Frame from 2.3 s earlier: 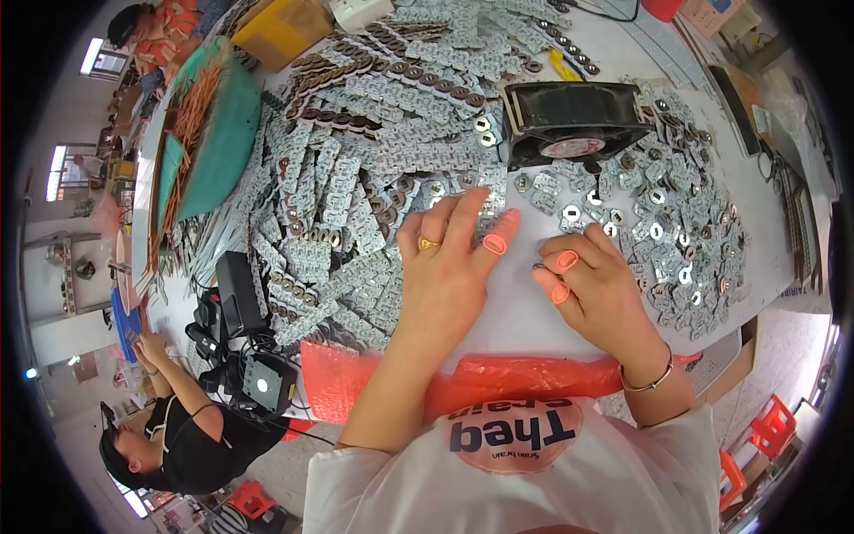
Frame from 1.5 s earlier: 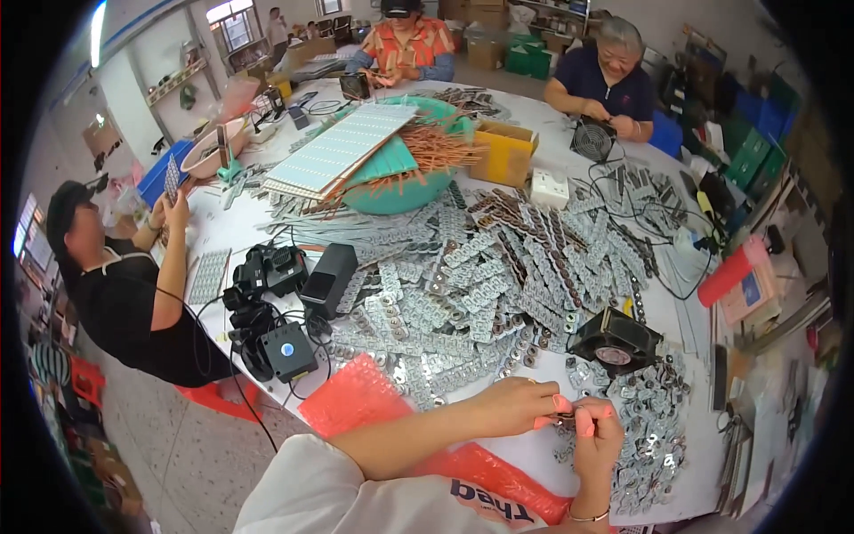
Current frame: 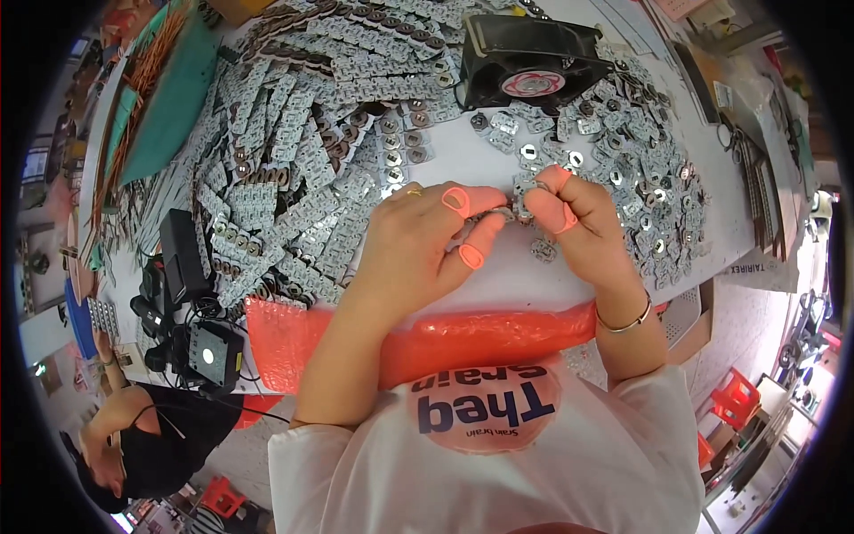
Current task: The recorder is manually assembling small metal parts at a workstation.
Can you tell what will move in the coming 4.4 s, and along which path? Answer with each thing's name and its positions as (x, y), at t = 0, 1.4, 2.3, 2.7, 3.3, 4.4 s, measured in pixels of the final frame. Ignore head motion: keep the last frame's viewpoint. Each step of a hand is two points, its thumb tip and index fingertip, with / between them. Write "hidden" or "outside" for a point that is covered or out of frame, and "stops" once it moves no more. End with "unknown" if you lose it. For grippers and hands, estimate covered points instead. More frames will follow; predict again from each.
strip of small metal parts: (491, 214) (499, 193) (498, 213) (462, 200) (480, 205) (475, 204)
left hand: (486, 226)/(489, 206) (498, 209)/(500, 185) (504, 226)/(497, 206) (486, 216)/(478, 190) (492, 210)/(490, 190) (490, 209)/(486, 189)
right hand: (528, 200)/(533, 213) (541, 183)/(531, 184) (535, 211)/(529, 213) (531, 184)/(528, 194) (530, 198)/(529, 202) (534, 201)/(525, 203)

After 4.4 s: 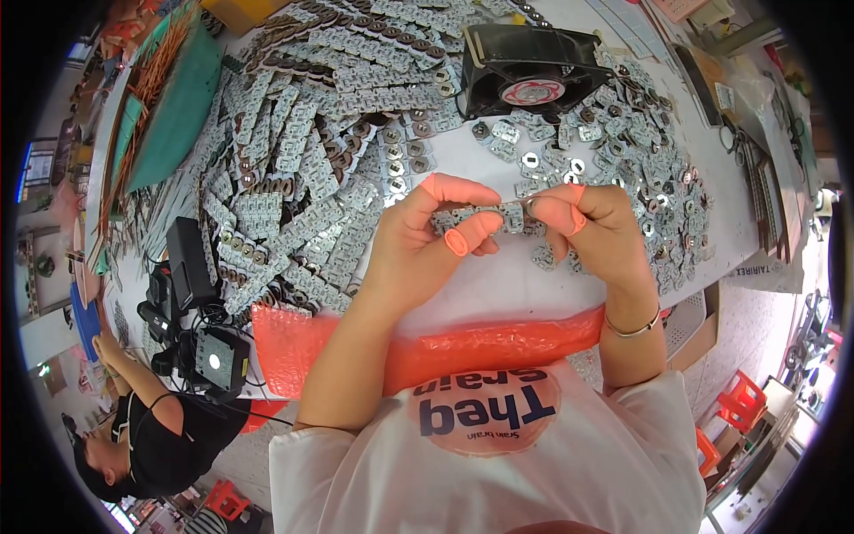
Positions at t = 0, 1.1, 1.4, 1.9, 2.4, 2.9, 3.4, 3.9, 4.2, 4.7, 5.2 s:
strip of small metal parts: (478, 216) (504, 209) (511, 214) (514, 214) (491, 224) (494, 213) (478, 207) (504, 207) (514, 210) (499, 210) (492, 218)
small round metal tool: (528, 202) hidden hidden hidden hidden hidden (540, 181) (536, 194) (535, 192) (529, 209) (535, 212)
left hand: (492, 222)/(488, 201) (492, 231)/(490, 209) (499, 224)/(498, 208) (503, 235)/(501, 214) (503, 234)/(504, 210) (502, 229)/(499, 206) (493, 222)/(486, 193) (490, 221)/(490, 200) (495, 226)/(499, 204) (491, 221)/(489, 194) (502, 233)/(491, 210)
right hand: (536, 212)/(527, 214) (526, 217)/(526, 220) (535, 204)/(532, 218) (544, 201)/(536, 208) (529, 225)/(526, 221) (525, 221)/(525, 217) (534, 192)/(527, 201) (528, 207)/(530, 218) (528, 208)/(528, 216) (538, 215)/(527, 206) (543, 204)/(537, 218)

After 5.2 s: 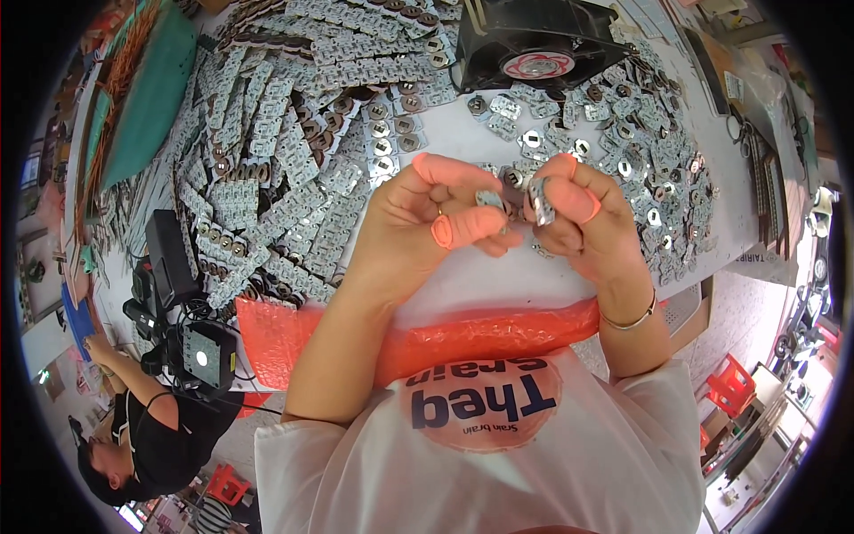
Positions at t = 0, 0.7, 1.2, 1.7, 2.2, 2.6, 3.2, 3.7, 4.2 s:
strip of small metal parts: (491, 202) (509, 188) (517, 181) (506, 180) (514, 196) (516, 192) hidden hidden hidden
small round metal tool: (538, 195) hidden hidden hidden hidden hidden (617, 141) (547, 172) (436, 317)
left hand: (502, 218)/(489, 191) (489, 197)/(487, 175) (496, 198)/(498, 174) (499, 196)/(502, 173) (499, 200)/(505, 171) (504, 212)/(499, 172) (508, 215)/(508, 182) (450, 218)/(455, 181) (489, 200)/(493, 160)
right hand: (546, 186)/(539, 201) (528, 186)/(528, 194) (542, 168)/(541, 184) (533, 181)/(525, 182) (525, 181)/(527, 200) (527, 187)/(525, 199) (624, 147)/(608, 145) (563, 165)/(547, 174) (447, 318)/(464, 303)

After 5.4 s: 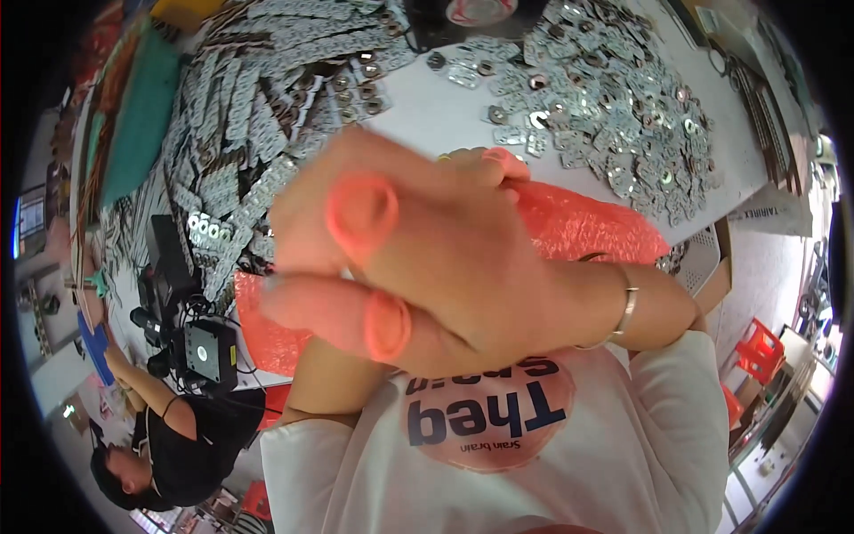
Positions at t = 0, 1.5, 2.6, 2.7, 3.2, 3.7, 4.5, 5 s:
strip of small metal parts: hidden hidden hidden hidden hidden hidden (374, 118) (418, 120)
red bubble wrap sheet: (547, 224) (577, 259) (483, 289) (476, 297) (458, 288) stops
small round metal tool: (271, 283) (358, 74) hidden hidden hidden hidden (450, 96) (454, 97)
left hand: (516, 198)/(525, 181) (541, 303)/(559, 299) (540, 244)/(554, 210) (544, 252)/(551, 226) (387, 138)/(387, 101) (425, 128)/(411, 96) (415, 164)/(397, 141) (432, 148)/(405, 116)
right hand: (327, 263)/(358, 232) (368, 51)/(361, 95) (406, 151)/(397, 140) (459, 76)/(443, 89) (451, 116)/(461, 122) (481, 138)/(472, 134) (456, 95)/(452, 95) (461, 97)/(459, 99)

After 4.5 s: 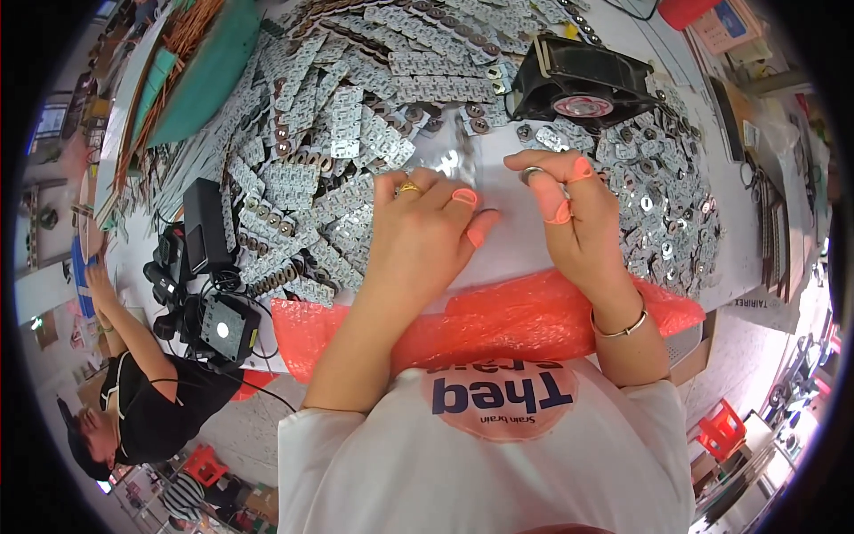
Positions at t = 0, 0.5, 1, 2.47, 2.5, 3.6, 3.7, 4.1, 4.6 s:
strip of small metal parts: (451, 163) (489, 176) (500, 224) (487, 229) (485, 232) (510, 202) (512, 202) (525, 204) (506, 217)
small round metal tool: (531, 174) (527, 166) (542, 165) (525, 218) (523, 223) (540, 193) (541, 191) (547, 184) (547, 199)
left hand: (477, 215)/(468, 191) (493, 203)/(479, 170) (499, 220)/(485, 192) (491, 236)/(483, 219) (489, 237)/(482, 221) (503, 212)/(501, 196) (502, 209)/(500, 192) (503, 216)/(508, 194) (514, 226)/(513, 202)
right hand: (538, 177)/(532, 172) (535, 171)/(529, 168) (549, 171)/(538, 176) (533, 223)/(529, 226) (531, 226)/(527, 229) (534, 201)/(540, 205) (536, 198)/(542, 203) (543, 193)/(547, 198) (566, 209)/(559, 209)

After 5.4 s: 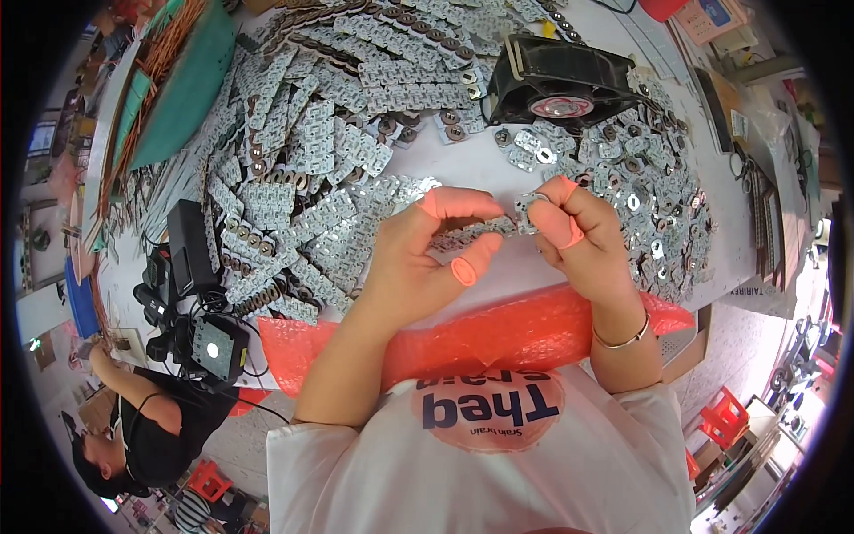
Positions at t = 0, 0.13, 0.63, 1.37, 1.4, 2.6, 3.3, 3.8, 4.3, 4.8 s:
strip of small metal parts: (474, 234) (477, 231) (503, 204) (493, 204) (494, 202) (498, 226) (504, 216) (516, 204) (479, 236) (507, 216)
left hand: (498, 243)/(488, 215) (496, 243)/(492, 216) (493, 220)/(492, 197) (503, 215)/(505, 187) (503, 214)/(502, 186) (481, 239)/(478, 216) (487, 229)/(487, 207) (486, 225)/(494, 203) (490, 243)/(485, 217) (488, 230)/(491, 211)
right hand: (533, 211)/(534, 223) (528, 215)/(537, 226) (530, 191)/(536, 213) (540, 200)/(532, 203) (538, 202)/(530, 205) (521, 225)/(524, 231) (527, 216)/(529, 224) (534, 213)/(530, 211) (532, 225)/(531, 242) (526, 212)/(531, 229)

